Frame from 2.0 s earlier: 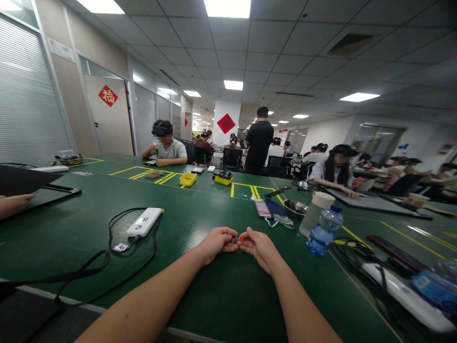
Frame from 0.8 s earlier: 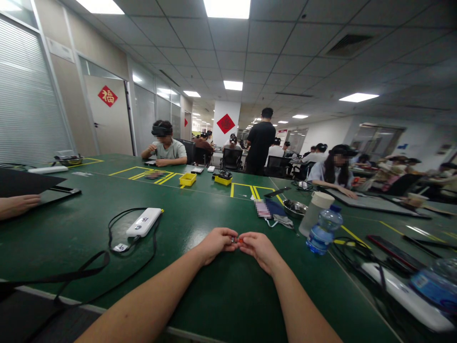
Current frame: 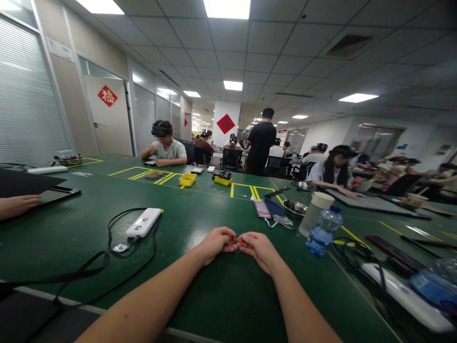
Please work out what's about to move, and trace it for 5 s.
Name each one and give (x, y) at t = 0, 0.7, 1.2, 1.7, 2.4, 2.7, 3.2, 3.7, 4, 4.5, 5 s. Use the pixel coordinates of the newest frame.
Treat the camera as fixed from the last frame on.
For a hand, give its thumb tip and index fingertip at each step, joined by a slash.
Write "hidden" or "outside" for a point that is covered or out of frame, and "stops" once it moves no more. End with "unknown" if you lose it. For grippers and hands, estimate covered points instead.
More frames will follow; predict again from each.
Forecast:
left hand: (232, 244)/(235, 236) (233, 244)/(235, 235) (234, 244)/(235, 236) (233, 241)/(235, 235) (235, 246)/(238, 236) (235, 249)/(239, 241) (233, 236)/(237, 238) (229, 227)/(237, 237) (237, 243)/(238, 242) (235, 249)/(238, 242) (234, 244)/(240, 241)
right hand: (243, 237)/(241, 239) (242, 242)/(241, 239) (242, 243)/(241, 239) (245, 235)/(242, 238) (241, 243)/(241, 238) (241, 243)/(241, 238) (252, 227)/(242, 237) (254, 225)/(242, 238) (240, 242)/(240, 241) (243, 248)/(239, 237) (244, 237)/(241, 235)

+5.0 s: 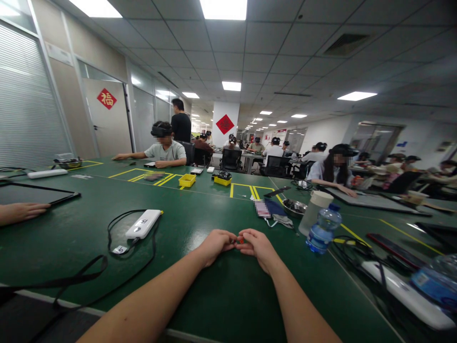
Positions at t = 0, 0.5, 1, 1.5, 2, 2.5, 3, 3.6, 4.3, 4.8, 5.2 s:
left hand: (233, 244)/(239, 241) (228, 228)/(236, 236) (225, 225)/(233, 234) (225, 226)/(233, 235) (235, 242)/(235, 236) (234, 238)/(236, 233) (231, 240)/(236, 232) (231, 237)/(235, 228) (232, 236)/(235, 229) stops
right hand: (243, 237)/(240, 235) (259, 225)/(243, 234) (261, 224)/(243, 233) (262, 224)/(244, 232) (242, 239)/(241, 235) (240, 241)/(239, 236) (241, 241)/(240, 236) (241, 241)/(240, 236) (246, 236)/(243, 231) stops

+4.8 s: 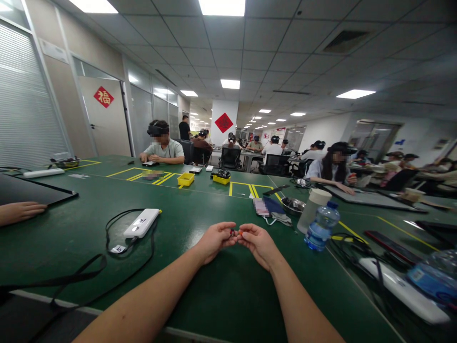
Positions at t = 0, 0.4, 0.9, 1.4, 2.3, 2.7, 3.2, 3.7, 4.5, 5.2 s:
left hand: (233, 234)/(236, 226) (234, 236)/(237, 228) (234, 237)/(236, 227) (237, 242)/(236, 236) (232, 239)/(237, 235) (233, 238)/(235, 231) stops

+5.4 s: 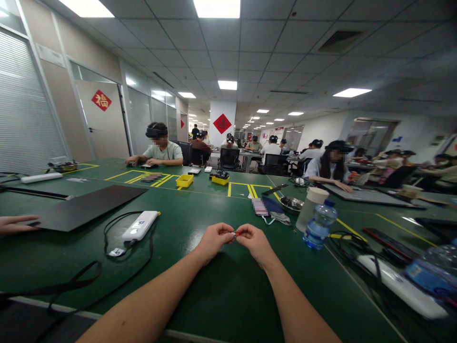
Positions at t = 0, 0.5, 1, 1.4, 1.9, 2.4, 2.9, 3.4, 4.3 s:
left hand: (234, 236)/(234, 233) (233, 236)/(237, 233) (233, 239)/(236, 229) (234, 236)/(236, 233) (234, 235)/(238, 227) (233, 230)/(237, 227) (228, 232)/(230, 233) (226, 236)/(225, 237) (190, 222)/(182, 220)
right hand: (238, 239)/(238, 233) (237, 242)/(237, 237) (233, 246)/(230, 237) (234, 245)/(230, 237) (235, 240)/(232, 230) (235, 238)/(232, 229) (234, 237)/(235, 224) (241, 231)/(237, 232) (242, 231)/(238, 236)

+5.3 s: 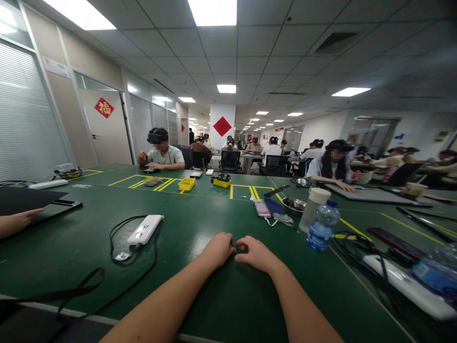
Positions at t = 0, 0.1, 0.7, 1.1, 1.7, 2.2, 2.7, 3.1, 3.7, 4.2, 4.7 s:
left hand: (233, 251)/(233, 247) (235, 252)/(236, 247) (234, 245)/(238, 246) (238, 240)/(240, 237) (237, 241)/(241, 239) (233, 229)/(237, 236) (236, 233)/(237, 237) (237, 235)/(239, 237) (230, 226)/(237, 236) (237, 241)/(236, 238) (228, 224)/(236, 237)
right hand: (239, 259)/(237, 247) (237, 261)/(236, 249) (244, 241)/(239, 237) (242, 240)/(240, 236) (242, 236)/(241, 232) (246, 232)/(242, 234) (244, 236)/(241, 234) (242, 238)/(241, 236) (246, 232)/(242, 234) (241, 242)/(242, 238) (246, 231)/(243, 235)

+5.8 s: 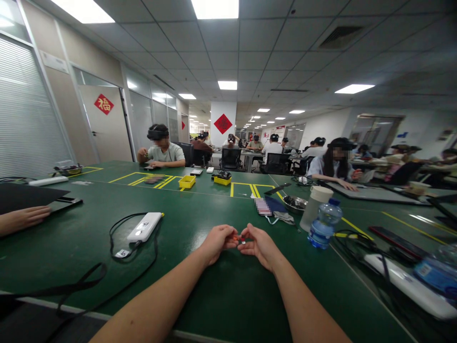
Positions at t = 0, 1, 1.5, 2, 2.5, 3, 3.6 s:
left hand: (235, 230)/(237, 234) (236, 235)/(237, 235) (236, 233)/(236, 235) (236, 240)/(237, 238) (234, 229)/(237, 233) (238, 243)/(238, 239) (231, 225)/(238, 234)
right hand: (249, 226)/(243, 234) (250, 225)/(244, 231) (249, 227)/(243, 232) (242, 242)/(242, 237) (245, 234)/(245, 231) (241, 245)/(239, 238) (250, 225)/(244, 233)

